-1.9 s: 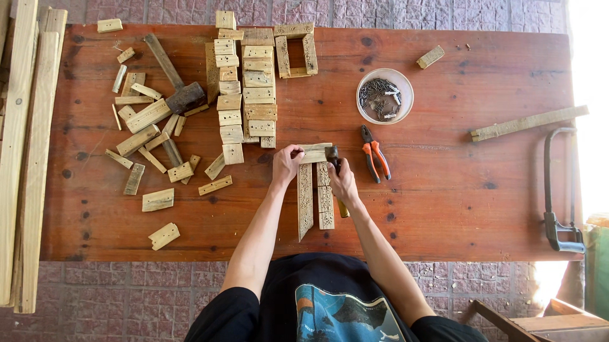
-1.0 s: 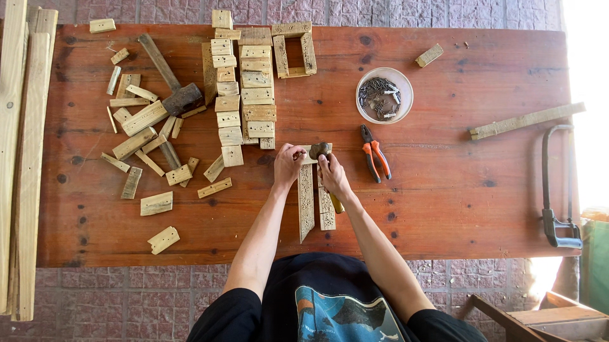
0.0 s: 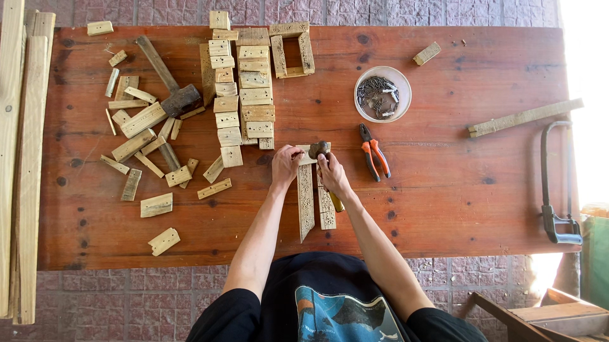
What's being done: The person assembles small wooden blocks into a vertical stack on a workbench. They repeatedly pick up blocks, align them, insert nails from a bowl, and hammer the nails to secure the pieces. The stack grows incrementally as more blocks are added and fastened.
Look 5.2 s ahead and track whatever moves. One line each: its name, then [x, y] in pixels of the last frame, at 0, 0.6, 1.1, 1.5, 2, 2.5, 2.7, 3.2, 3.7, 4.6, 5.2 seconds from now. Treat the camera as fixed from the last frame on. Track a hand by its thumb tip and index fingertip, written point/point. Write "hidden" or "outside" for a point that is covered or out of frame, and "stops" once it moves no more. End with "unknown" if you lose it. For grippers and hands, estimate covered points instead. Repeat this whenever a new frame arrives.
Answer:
right hand: [321, 154]/[321, 164] [321, 153]/[320, 164] [322, 151]/[322, 162] [319, 151]/[319, 162] [314, 154]/[318, 163] [314, 154]/[316, 162] [315, 153]/[317, 161] [319, 154]/[319, 164] [310, 156]/[313, 163] stops

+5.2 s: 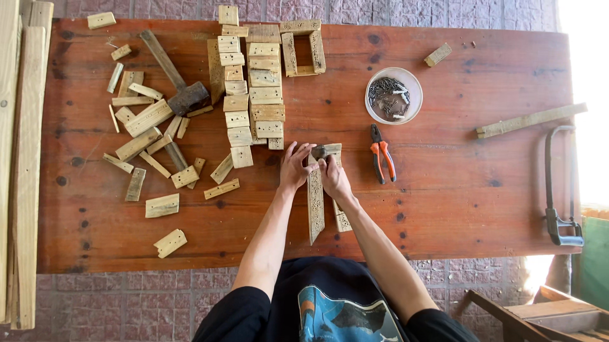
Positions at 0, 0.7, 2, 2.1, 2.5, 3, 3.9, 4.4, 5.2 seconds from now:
yellow-handled hammer: [329, 174] [332, 173] [367, 201] [365, 208] [357, 221] [368, 209] [366, 214] stops
left hand: [318, 165]/[314, 144] [319, 165]/[314, 145] [321, 167]/[311, 140] [320, 167]/[305, 143] [327, 197]/[306, 176] [328, 198]/[307, 181] [328, 203]/[306, 186] stops
right hand: [320, 160]/[322, 163] [327, 155]/[326, 159] [359, 197]/[366, 191] [358, 201]/[364, 197] [351, 211]/[350, 209] [363, 210]/[371, 198] [330, 218]/[345, 198] stops

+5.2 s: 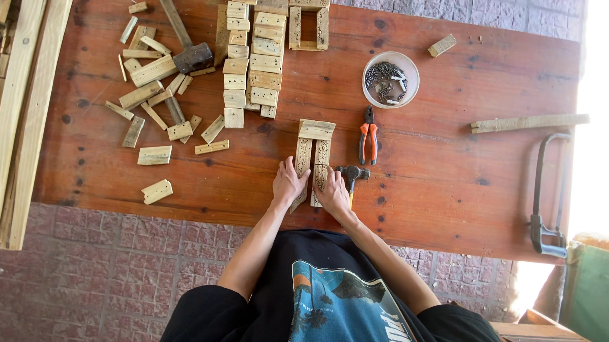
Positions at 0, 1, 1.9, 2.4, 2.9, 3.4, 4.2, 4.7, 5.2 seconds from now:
short flat wooden block: [154, 156] [154, 156] [171, 157] [252, 167] [313, 157] [314, 150] stops
left hand: [309, 170]/[290, 157] [170, 167]/[168, 161] [161, 164]/[147, 152] [239, 172]/[232, 157] [301, 162]/[296, 149] [303, 158]/[300, 145] [313, 168]/[295, 143] stops
right hand: [313, 185]/[329, 167] [195, 164]/[202, 160] [171, 160]/[185, 155] [260, 172]/[266, 168] [325, 160]/[327, 157] [328, 152]/[329, 149] [316, 166]/[332, 147] [320, 166]/[334, 147] [321, 165]/[331, 145]

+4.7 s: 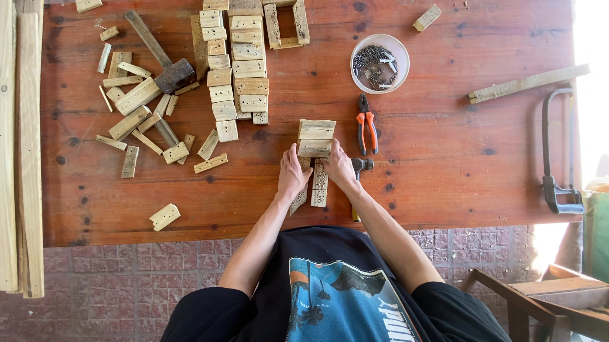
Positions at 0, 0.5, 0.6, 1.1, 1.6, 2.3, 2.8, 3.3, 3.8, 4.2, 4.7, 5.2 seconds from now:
small metal nail: hidden hidden hidden hidden hidden hidden hidden hidden hidden [364, 80] [325, 146] [317, 171]
left hand: [312, 171]/[295, 143] [313, 169]/[294, 145] [312, 168]/[294, 144] [312, 167]/[294, 144] [311, 165]/[293, 143] [331, 134]/[323, 119] [360, 108]/[357, 101] [356, 109]/[354, 107] [355, 112]/[353, 111] [346, 110]/[347, 108] [324, 150]/[326, 148] [317, 173]/[318, 172]
right hand: [322, 163]/[333, 142] [323, 162]/[329, 141] [323, 161]/[329, 140] [323, 158]/[329, 138] [323, 159]/[329, 139] [371, 112]/[374, 110] [375, 84]/[373, 77] [378, 81]/[374, 76] [370, 80]/[372, 78] [366, 75]/[364, 76] [324, 145]/[327, 141] [319, 171]/[320, 168]

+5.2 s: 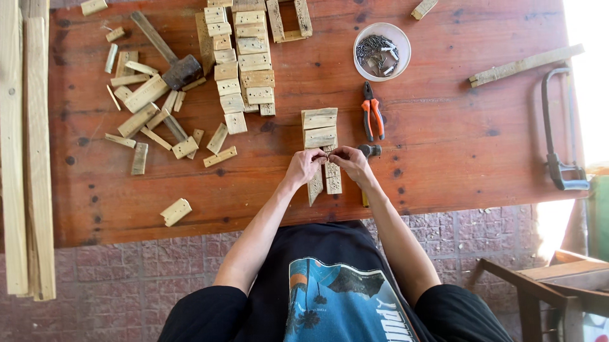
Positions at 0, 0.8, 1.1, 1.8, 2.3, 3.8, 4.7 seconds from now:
yellow-handled hammer: [364, 170] [364, 170] [364, 170] [364, 170] [364, 171] [351, 150] [352, 151]
small metal nail: [326, 157] [332, 133] stops
left hand: [327, 159]/[328, 158] [327, 136]/[328, 134] stops
right hand: [328, 156]/[330, 153] [333, 133]/[334, 131] [331, 133]/[332, 132] [346, 139]/[347, 137] [357, 168]/[369, 162] [345, 132]/[342, 140] [346, 134]/[342, 143]

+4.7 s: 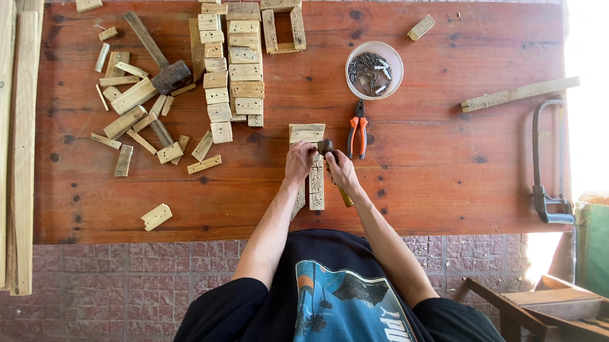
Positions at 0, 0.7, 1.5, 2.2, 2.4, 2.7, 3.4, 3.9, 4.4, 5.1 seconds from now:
yellow-handled hammer: [335, 170] [334, 169] [328, 171] [332, 171] [342, 177] [343, 188] [347, 184] stops
small metal nail: [317, 151] [311, 153] [309, 155] [309, 154] [309, 154] [310, 155] [337, 153] [360, 117] [367, 103] [361, 108]
left hand: [316, 152]/[317, 152] [313, 154]/[307, 155] [310, 155]/[304, 157] [309, 155]/[303, 156] [309, 155]/[303, 155] [309, 156]/[303, 156] [342, 155]/[336, 156] [362, 119]/[358, 124] [373, 103]/[370, 109] [362, 107]/[360, 114]
right hand: [329, 153]/[326, 161] [330, 149]/[326, 156] [320, 156]/[323, 162] [326, 157]/[326, 160] [333, 168]/[339, 166] [335, 180]/[341, 174] [347, 168]/[353, 173] [384, 107]/[387, 106] [384, 86]/[384, 85] [378, 90]/[382, 88]

